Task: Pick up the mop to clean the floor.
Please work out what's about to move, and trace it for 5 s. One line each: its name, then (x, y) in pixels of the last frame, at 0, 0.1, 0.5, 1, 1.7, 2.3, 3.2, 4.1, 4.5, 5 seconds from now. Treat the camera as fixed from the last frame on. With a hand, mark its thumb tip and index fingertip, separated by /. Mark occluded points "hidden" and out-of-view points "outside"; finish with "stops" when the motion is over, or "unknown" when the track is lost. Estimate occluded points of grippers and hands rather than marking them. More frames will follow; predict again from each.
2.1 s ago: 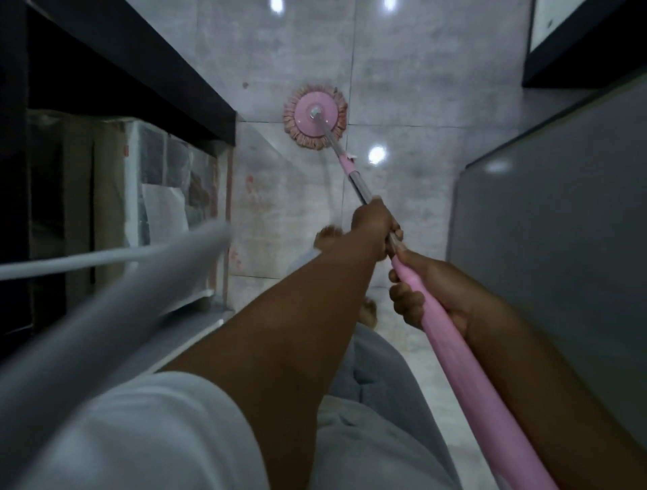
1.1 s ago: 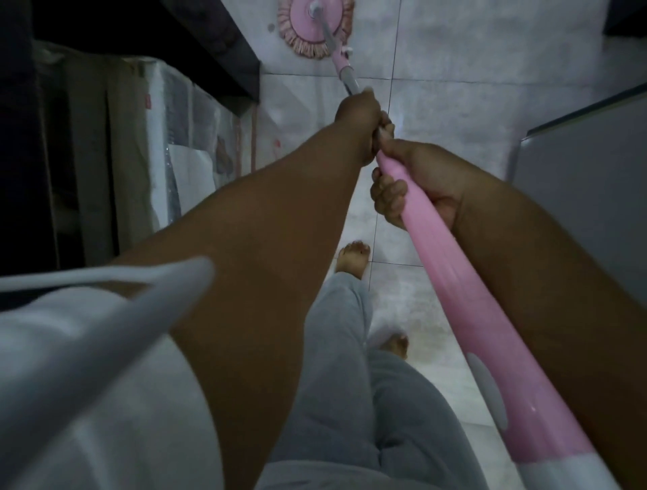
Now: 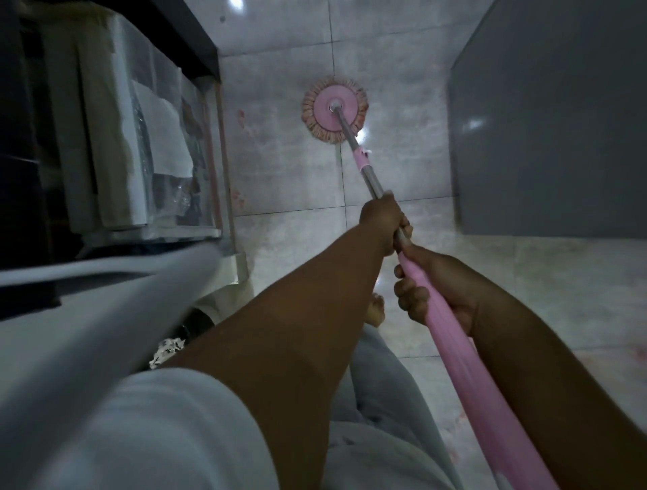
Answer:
pink spin mop: (361, 159) (348, 149) (249, 124) (258, 227) (360, 355) (248, 289) outside (290, 449) (293, 449) outside
left hand: (392, 193)/(400, 210) (376, 180)/(385, 197) (286, 146)/(295, 158) (296, 238)/(307, 256) (388, 359)/(398, 379) (284, 287)/(291, 302) (324, 471)/outside (319, 426)/(323, 444) (313, 427)/(315, 446) outside
right hand: (396, 242)/(399, 276) (378, 222)/(382, 257) (275, 182)/(284, 207) (292, 297)/(302, 328) (395, 466)/outside (273, 353)/(279, 384) outside outside outside outside

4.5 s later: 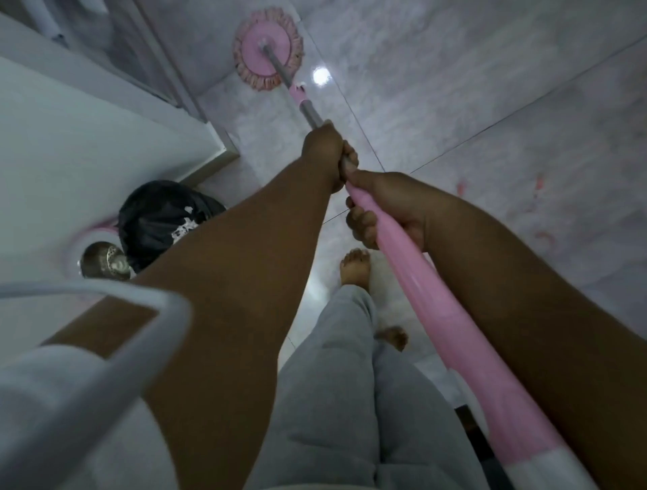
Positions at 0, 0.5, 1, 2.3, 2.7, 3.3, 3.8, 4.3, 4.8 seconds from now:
pink spin mop: (298, 95) (427, 219) (578, 340) outside outside outside outside outside outside
left hand: (333, 127)/(344, 143) (432, 250)/(441, 277) (539, 363)/(526, 380) outside outside outside outside outside outside
right hand: (338, 172)/(351, 207) (453, 340)/(445, 374) outside outside outside outside outside outside outside

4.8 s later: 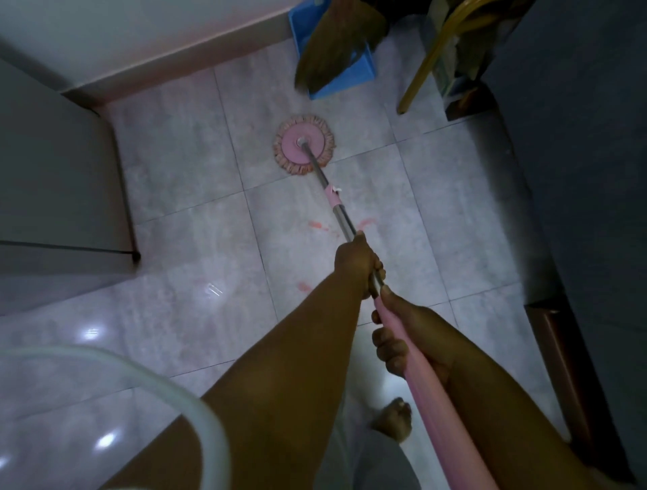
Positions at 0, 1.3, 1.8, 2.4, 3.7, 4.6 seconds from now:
pink spin mop: (333, 196) (261, 206) (488, 287) (384, 331) outside outside
left hand: (367, 235)/(378, 252) (301, 240)/(318, 255) (528, 323)/(541, 337) (418, 349)/(437, 367) (550, 486)/outside outside
right hand: (380, 289)/(377, 329) (311, 286)/(316, 320) (641, 445)/outside (474, 471)/outside outside outside

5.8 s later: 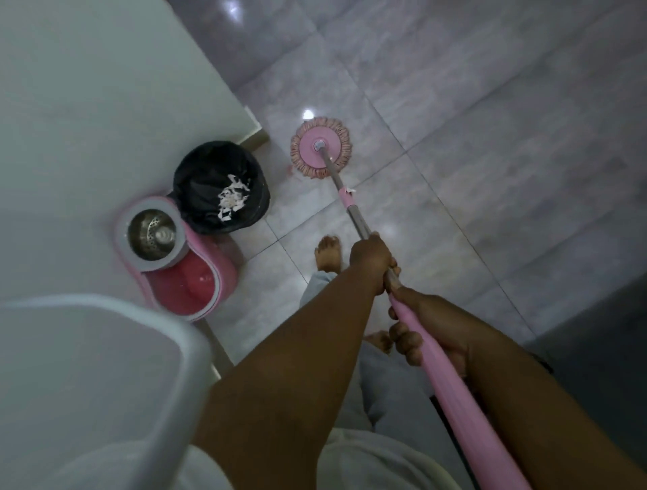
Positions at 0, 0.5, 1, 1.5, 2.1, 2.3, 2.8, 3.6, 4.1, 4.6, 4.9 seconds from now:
pink spin mop: (348, 198) (314, 228) (364, 253) (365, 204) (349, 133) (346, 101) (339, 20) outside outside outside outside
left hand: (373, 233)/(382, 249) (347, 262)/(356, 270) (402, 297)/(412, 311) (395, 238)/(402, 253) (396, 179)/(400, 149) (387, 95)/(383, 89) outside outside unknown
right hand: (381, 282)/(389, 318) (355, 318)/(368, 353) (424, 371)/(428, 410) (409, 286)/(414, 328) (403, 101)/(388, 143) outside/(370, 35) outside outside unknown

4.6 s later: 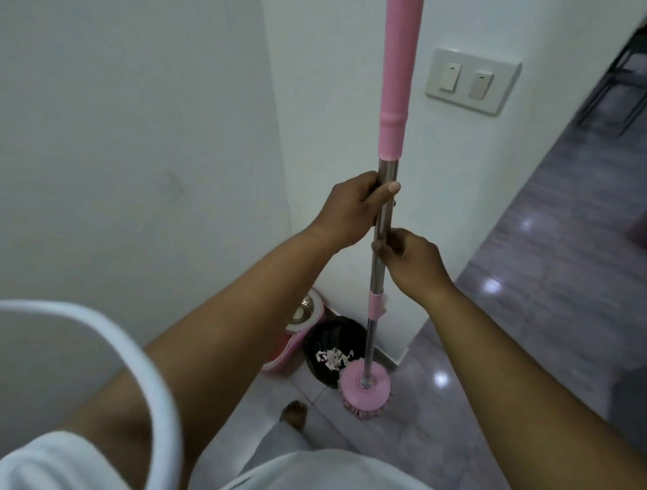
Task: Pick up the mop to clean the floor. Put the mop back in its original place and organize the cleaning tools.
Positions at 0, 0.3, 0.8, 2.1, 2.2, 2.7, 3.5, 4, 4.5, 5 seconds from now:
pink spin mop: (376, 305) (311, 272) (263, 228) (278, 221) (279, 221) (282, 222) (284, 223) (284, 223) hidden hidden
left hand: (388, 181)/(383, 197) (304, 149)/(302, 168) (243, 117)/(243, 135) (273, 150)/(273, 153) (274, 150)/(274, 153) (276, 152)/(276, 157) (315, 215)/(314, 213) (438, 364)/(443, 352) outside outside
right hand: (371, 236)/(372, 233) (300, 208)/(305, 209) (247, 170)/(253, 173) (275, 179)/(276, 183) (278, 180)/(278, 185) (278, 186)/(287, 192) (342, 236)/(349, 235) (483, 468)/(495, 464) outside unknown

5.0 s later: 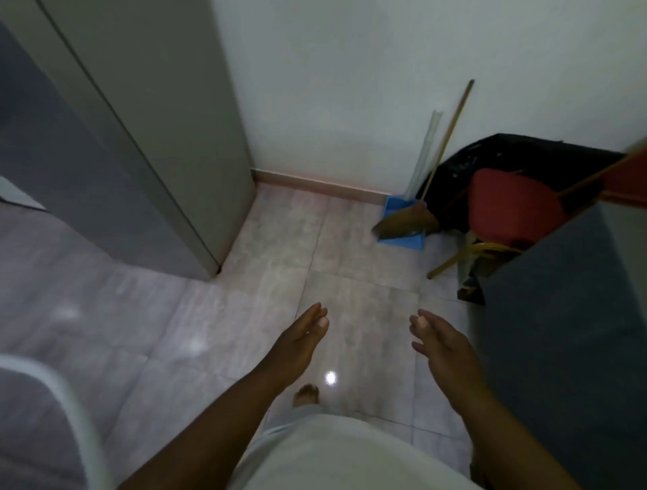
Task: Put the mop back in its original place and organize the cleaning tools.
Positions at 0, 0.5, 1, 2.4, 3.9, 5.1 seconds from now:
straw broom with wooden handle: (408, 220) (408, 220) (408, 220) (408, 220) (383, 194) (337, 255)
blue dustpan with white handle: (402, 228) (402, 228) (402, 228) (402, 228) (374, 200) (320, 273)
left hand: (325, 313)/(323, 298) (375, 198)/(374, 199) (431, 137)/(423, 142) (445, 104)/(435, 106) (405, 68)/(402, 69) (321, 162)/(310, 167)
right hand: (423, 315)/(417, 304) (450, 248)/(445, 250) (491, 163)/(480, 171) (464, 99)/(466, 107) (421, 57)/(418, 60) (326, 124)/(330, 121)

